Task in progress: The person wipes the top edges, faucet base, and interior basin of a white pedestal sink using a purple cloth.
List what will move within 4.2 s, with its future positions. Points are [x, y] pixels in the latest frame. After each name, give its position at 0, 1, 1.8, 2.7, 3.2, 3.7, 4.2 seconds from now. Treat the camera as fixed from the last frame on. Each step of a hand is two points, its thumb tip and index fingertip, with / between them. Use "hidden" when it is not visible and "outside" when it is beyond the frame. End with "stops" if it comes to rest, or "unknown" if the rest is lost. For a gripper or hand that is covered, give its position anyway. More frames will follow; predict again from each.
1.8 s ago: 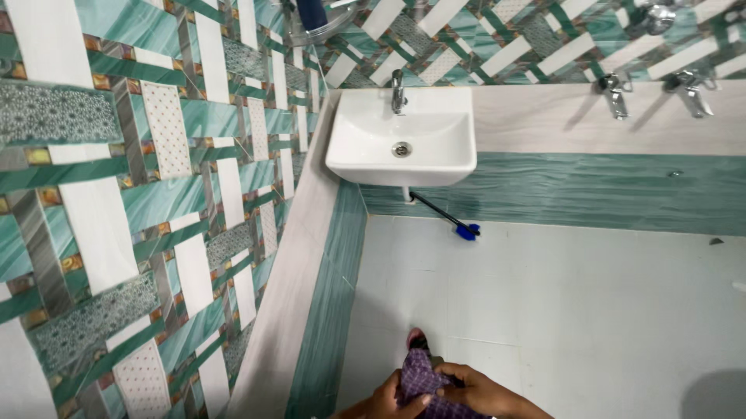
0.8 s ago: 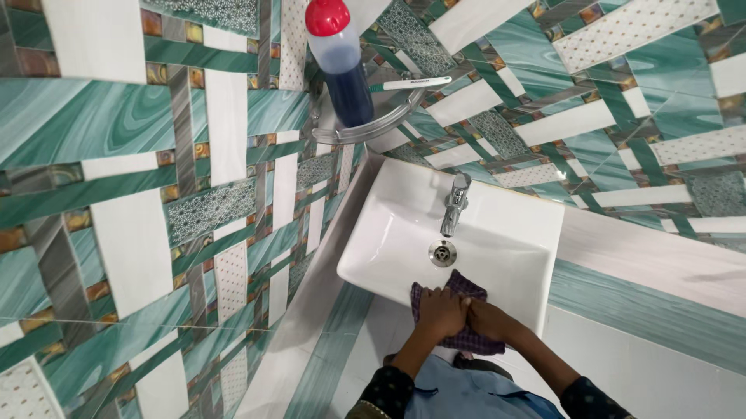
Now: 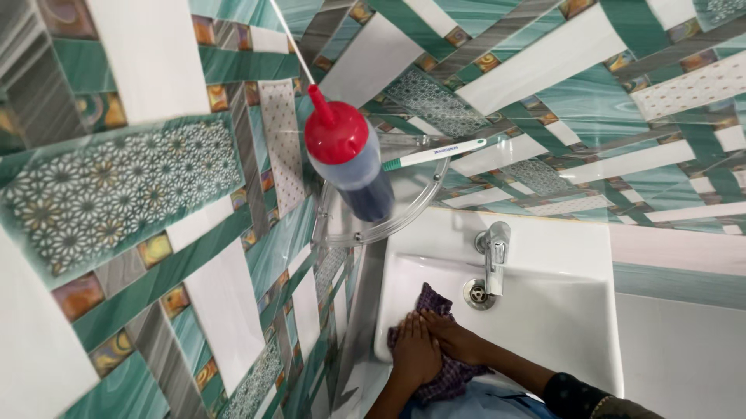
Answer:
purple checkered cloth: [434, 347] [427, 324] [520, 321] [404, 324] [408, 258] [438, 245] [439, 246]
left hand: [435, 339]/[419, 317] [423, 353]/[412, 328] [525, 359]/[508, 320] [407, 340]/[384, 312] [391, 268]/[380, 245] [439, 261]/[437, 237] [439, 257]/[431, 232]
right hand: [436, 339]/[422, 317] [415, 345]/[410, 309] [518, 345]/[506, 319] [401, 334]/[389, 316] [399, 259]/[394, 241] [440, 259]/[447, 233] [443, 262]/[445, 243]

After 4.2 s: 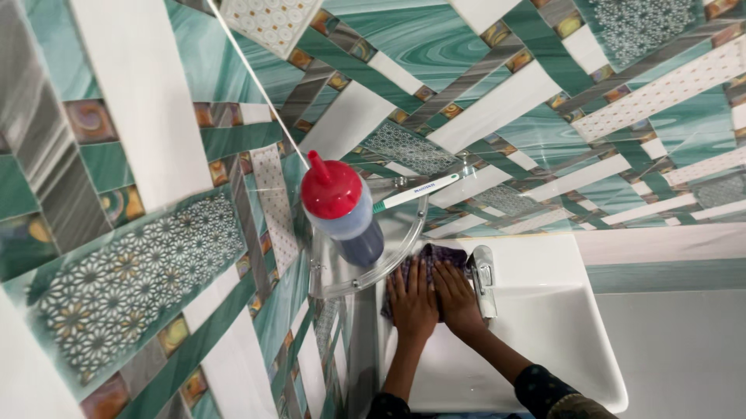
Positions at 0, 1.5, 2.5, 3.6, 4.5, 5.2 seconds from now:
purple checkered cloth: [429, 275] [567, 320] [506, 329] [453, 327] [414, 347] [483, 369]
left hand: [430, 285]/[419, 262] [589, 334]/[571, 306] [537, 346]/[513, 328] [483, 338]/[458, 311] [445, 363]/[410, 347] [528, 392]/[475, 368]
right hand: [435, 290]/[434, 270] [582, 338]/[588, 301] [523, 366]/[511, 328] [463, 338]/[459, 305] [417, 400]/[408, 345] [499, 415]/[479, 377]

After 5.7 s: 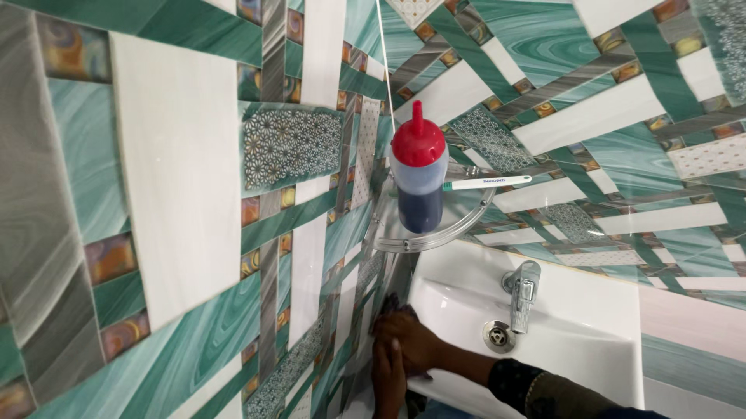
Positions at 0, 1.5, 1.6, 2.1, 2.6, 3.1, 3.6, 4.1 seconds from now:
purple checkered cloth: [394, 331] [484, 293] [499, 304] [572, 282] [572, 287] [611, 360] [616, 334] [596, 370]
left hand: [394, 333]/[383, 329] [513, 332]/[507, 303] [529, 342]/[517, 306] [570, 317]/[565, 290] [569, 307]/[564, 281] [615, 392]/[622, 364] [618, 350]/[624, 318] [576, 414]/[563, 365]
right hand: [388, 355]/[379, 333] [501, 333]/[503, 306] [518, 334]/[522, 307] [576, 308]/[583, 287] [575, 306]/[576, 281] [610, 387]/[620, 366] [613, 349]/[629, 314] [573, 393]/[569, 361]

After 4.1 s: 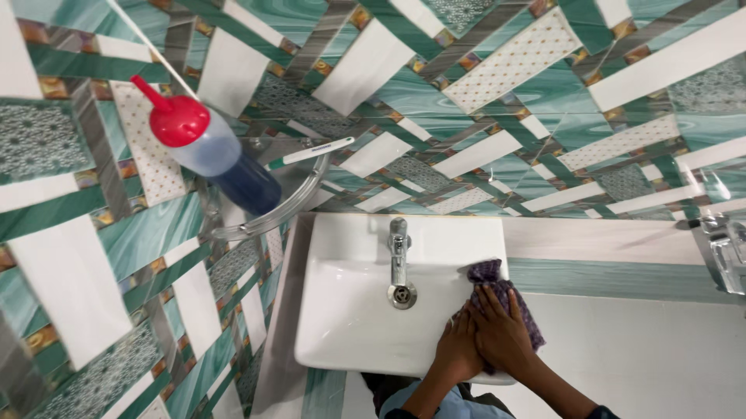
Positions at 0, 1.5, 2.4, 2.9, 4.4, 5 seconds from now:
purple checkered cloth: [497, 305] [359, 252] [488, 247] [512, 313] [429, 337] [425, 329]
left hand: [487, 351]/[471, 309] [359, 269]/[353, 246] [497, 250]/[495, 229] [515, 319]/[512, 298] [435, 372]/[421, 318] [428, 382]/[421, 325]
right hand: [479, 332]/[474, 304] [360, 266]/[357, 239] [503, 249]/[504, 229] [514, 340]/[527, 312] [431, 372]/[437, 336] [426, 362]/[425, 320]

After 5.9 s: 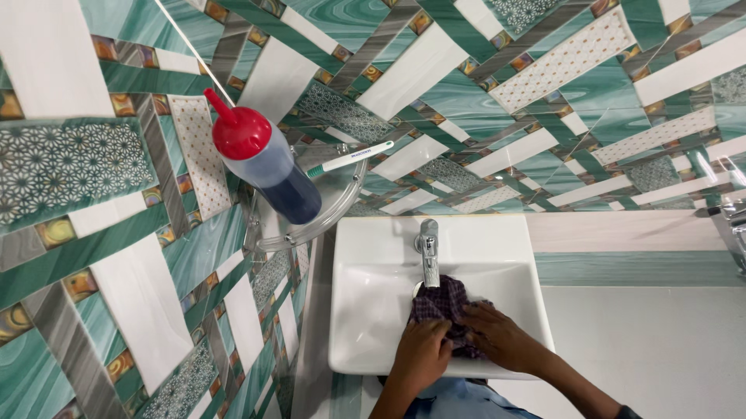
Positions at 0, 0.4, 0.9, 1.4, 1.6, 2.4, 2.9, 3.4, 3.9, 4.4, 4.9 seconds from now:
purple checkered cloth: [443, 312] [486, 295] [389, 302] [459, 317] [486, 332] [355, 316] [366, 270] [403, 256] [476, 241] [512, 284] [500, 303]
left hand: [449, 348]/[445, 327] [491, 325]/[485, 287] [389, 308]/[382, 286] [464, 335]/[462, 321] [501, 341]/[489, 321] [344, 339]/[334, 329] [356, 234]/[358, 235] [431, 283]/[419, 255] [492, 243]/[485, 223] [544, 288]/[542, 265] [498, 320]/[493, 300]
right hand: [469, 340]/[456, 319] [496, 325]/[492, 295] [384, 351]/[385, 305] [472, 339]/[469, 336] [511, 356]/[512, 349] [358, 354]/[339, 336] [359, 242]/[361, 235] [438, 289]/[436, 262] [494, 240]/[491, 220] [539, 292]/[543, 268] [502, 324]/[498, 295]

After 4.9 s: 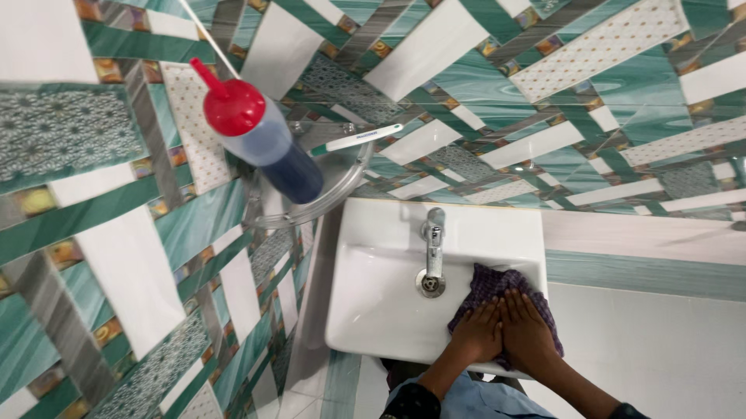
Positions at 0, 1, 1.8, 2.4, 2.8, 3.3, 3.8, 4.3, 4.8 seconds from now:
purple checkered cloth: [504, 307] [469, 298] [387, 287] [381, 346] [365, 328] [377, 244] [423, 267] [487, 253] [504, 247]
left hand: [499, 324]/[497, 303] [484, 298]/[479, 277] [400, 304]/[389, 279] [413, 356]/[395, 338] [346, 306]/[340, 302] [400, 227]/[392, 208] [449, 285]/[445, 252] [508, 250]/[507, 227] [512, 234]/[502, 212]
right hand: [504, 329]/[503, 299] [482, 296]/[483, 273] [394, 317]/[391, 279] [401, 384]/[387, 366] [340, 316]/[334, 305] [393, 243]/[395, 215] [446, 280]/[451, 250] [518, 246]/[522, 224] [511, 235]/[510, 213]

